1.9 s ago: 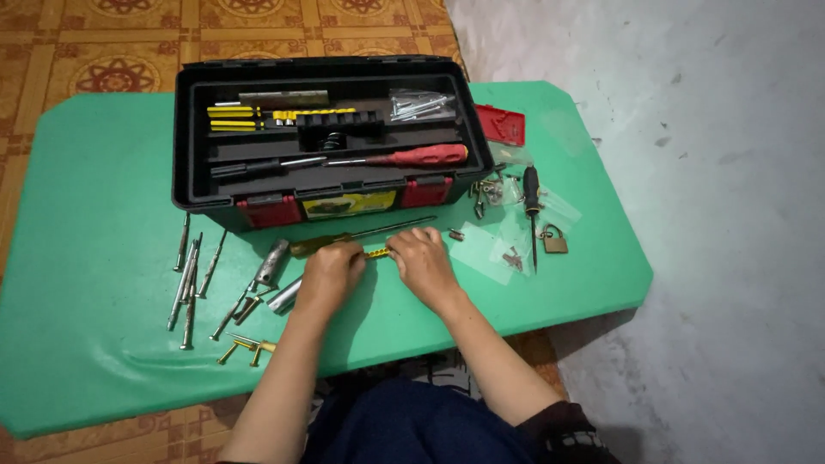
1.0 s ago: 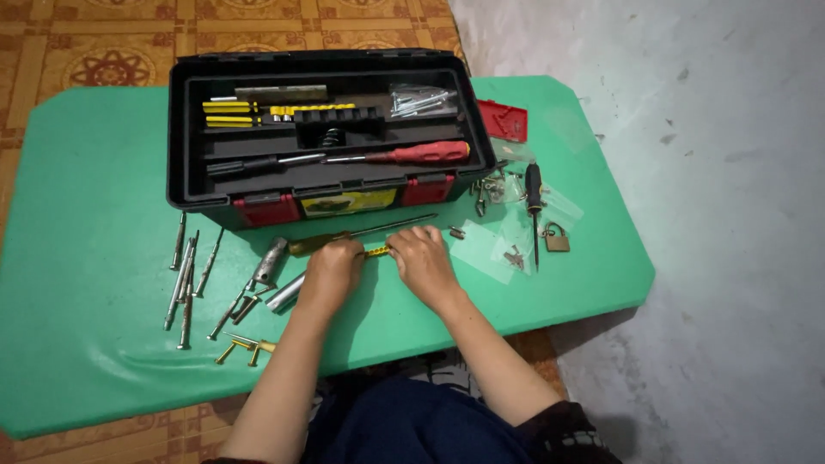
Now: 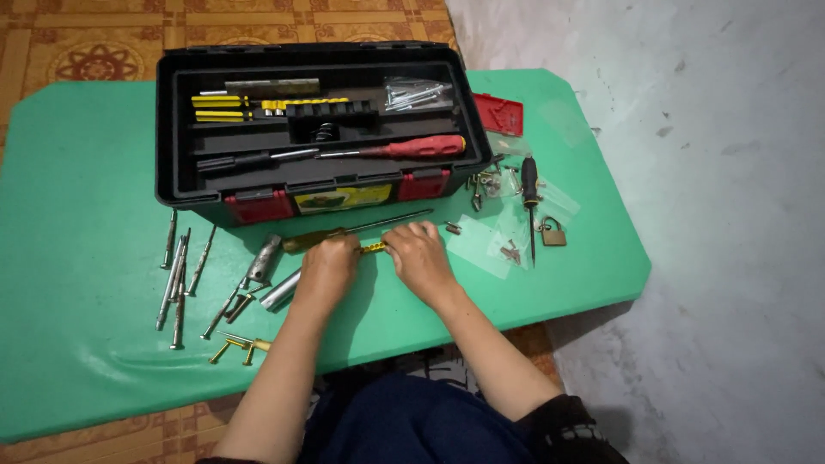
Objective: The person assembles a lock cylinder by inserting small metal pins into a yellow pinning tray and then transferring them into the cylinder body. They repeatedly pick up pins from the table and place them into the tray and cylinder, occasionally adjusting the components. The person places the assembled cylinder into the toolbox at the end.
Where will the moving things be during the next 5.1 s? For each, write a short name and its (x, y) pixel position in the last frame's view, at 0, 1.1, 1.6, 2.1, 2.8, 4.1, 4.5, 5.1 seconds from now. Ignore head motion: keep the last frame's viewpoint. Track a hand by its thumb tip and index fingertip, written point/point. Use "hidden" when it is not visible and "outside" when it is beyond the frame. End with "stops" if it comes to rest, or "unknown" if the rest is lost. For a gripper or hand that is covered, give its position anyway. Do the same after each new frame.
short dark metal pin: (454, 226) (453, 222) (449, 223) (375, 242) hidden hidden hidden hidden
right hand: (386, 248)/(386, 247) (450, 232)/(451, 224) (442, 230)/(442, 224) (372, 251)/(370, 232) (378, 246)/(367, 236) (372, 249)/(370, 248) (385, 250)/(383, 248) (384, 249)/(382, 248)

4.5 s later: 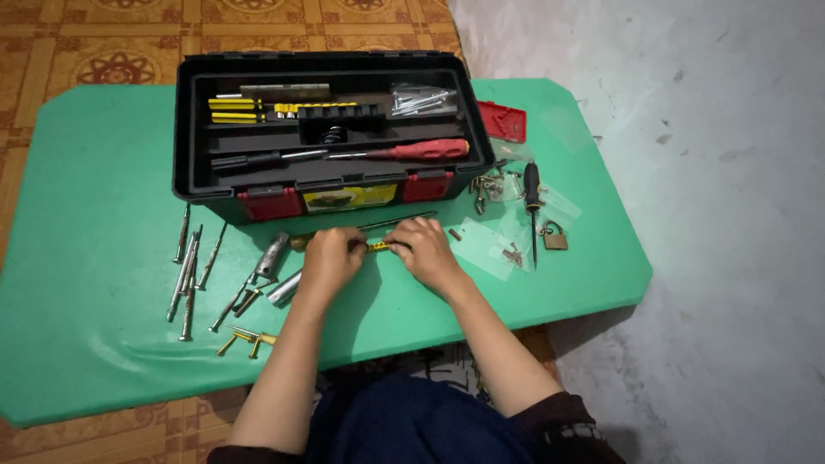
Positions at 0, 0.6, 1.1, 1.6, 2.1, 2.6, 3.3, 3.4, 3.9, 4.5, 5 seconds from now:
small silver metal pin: hidden hidden hidden hidden hidden hidden hidden hidden (482, 208) (451, 219) (379, 235)
right hand: (389, 248)/(387, 246) (388, 247)/(386, 247) (389, 248)/(387, 248) (390, 247)/(391, 247) (390, 248)/(390, 247) (389, 247)/(389, 246) (404, 243)/(398, 236) (426, 233)/(421, 225) (480, 219)/(485, 215) (449, 224)/(447, 219) (382, 243)/(378, 236)

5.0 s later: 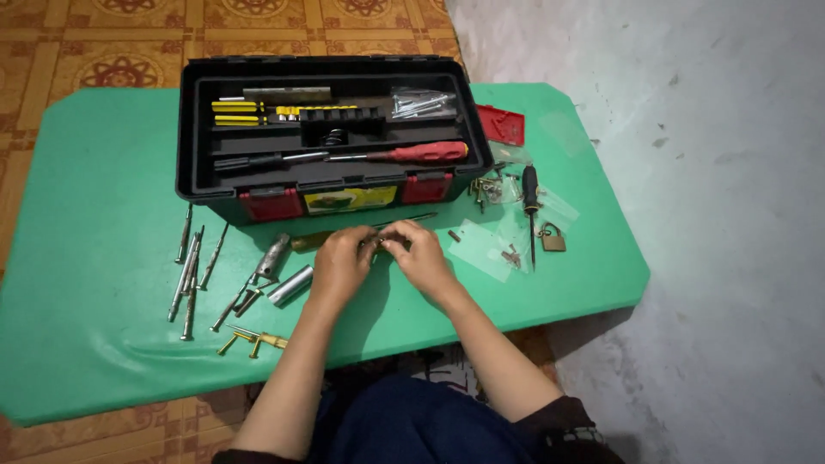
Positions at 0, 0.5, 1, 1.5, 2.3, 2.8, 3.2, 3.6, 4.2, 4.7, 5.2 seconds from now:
left hand: (375, 247)/(376, 237) (365, 246)/(369, 241) (362, 247)/(366, 245) (360, 251)/(364, 249) (360, 244)/(364, 254) (363, 249)/(367, 254) (360, 255)/(368, 255) (367, 247)/(373, 257) (363, 249)/(371, 247) stops
right hand: (382, 245)/(379, 238) (399, 250)/(394, 244) (402, 255)/(397, 253) (400, 253)/(398, 254) (405, 254)/(397, 253) (404, 252)/(396, 252) (404, 252)/(395, 253) (405, 253)/(396, 254) (400, 251)/(393, 249) (398, 252)/(397, 249) (403, 249)/(399, 243)

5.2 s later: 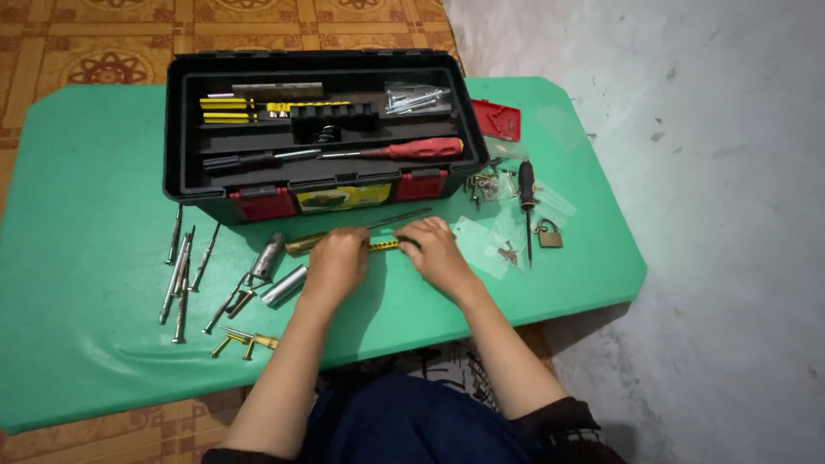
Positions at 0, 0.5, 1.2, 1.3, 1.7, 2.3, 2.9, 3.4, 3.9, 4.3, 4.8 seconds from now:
slim silver metal pin: hidden (489, 204) (470, 214) (447, 217) (382, 239) hidden hidden hidden hidden hidden hidden
right hand: (399, 247)/(395, 241) (487, 210)/(490, 209) (460, 218)/(462, 217) (443, 224)/(443, 222) (389, 243)/(390, 241) (394, 243)/(390, 235) (405, 246)/(402, 247) stops

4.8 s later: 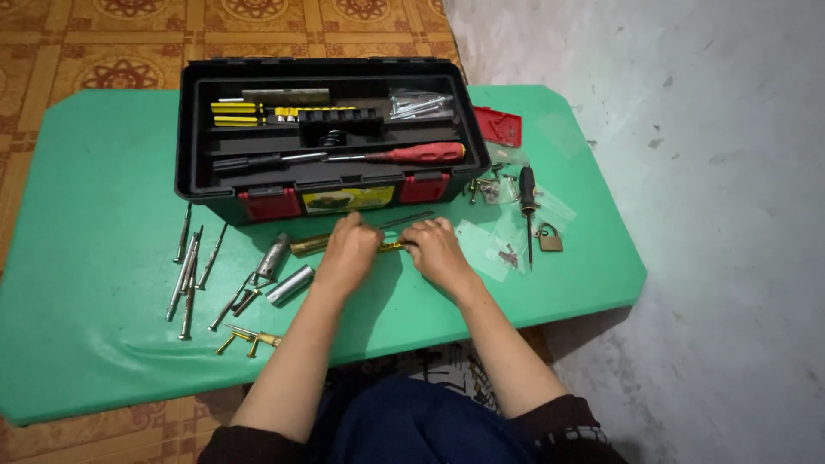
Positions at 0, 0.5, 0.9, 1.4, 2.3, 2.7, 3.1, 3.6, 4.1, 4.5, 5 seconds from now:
yellow plastic holder strip with holes: (391, 246) (389, 246) (388, 245) (388, 245) (388, 244) (388, 244) (393, 243) (372, 242) (372, 242) (359, 243) (378, 241)
black and yellow screwdriver: (527, 204) (527, 204) (527, 204) (527, 204) (527, 204) (527, 204) (527, 204) (526, 197) (519, 200) (508, 198) (508, 198)
small dark metal pin: hidden hidden hidden hidden hidden hidden hidden hidden (503, 183) (473, 209) (392, 230)
left hand: (369, 240)/(372, 251) (367, 251)/(369, 244) (367, 244)/(366, 247) (366, 244)/(368, 248) (369, 247)/(369, 249) (367, 249)/(373, 243) (375, 252)/(376, 242) (412, 249)/(410, 247) (446, 242)/(446, 239) (404, 236)/(408, 233) (358, 242)/(362, 242)
right hand: (407, 247)/(403, 247) (407, 247)/(403, 249) (406, 248)/(402, 248) (405, 247)/(403, 248) (406, 246)/(401, 246) (407, 246)/(400, 245) (465, 225)/(460, 214) (512, 182)/(510, 179) (506, 188)/(508, 186) (468, 217)/(468, 212) (390, 237)/(389, 234)

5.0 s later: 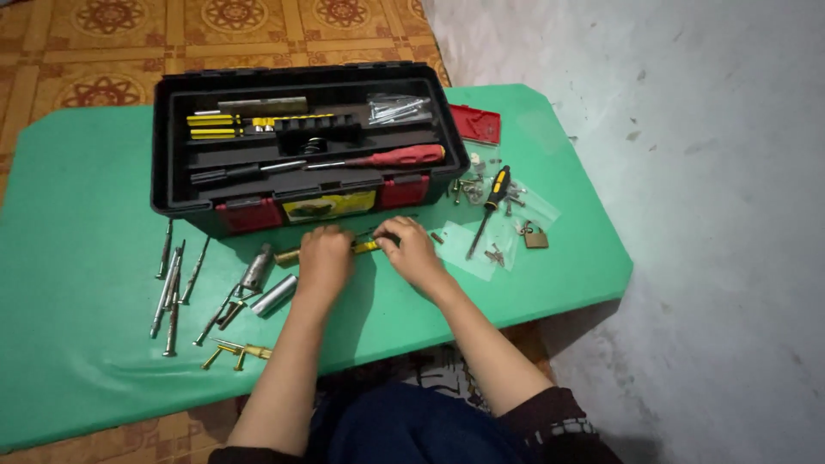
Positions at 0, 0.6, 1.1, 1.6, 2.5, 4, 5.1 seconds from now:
small dark metal pin: (379, 235) (375, 240) (359, 248) hidden hidden hidden hidden
right hand: (377, 242)/(375, 238) (374, 249)/(374, 245) (362, 256)/(362, 250) (375, 251)/(372, 246) stops

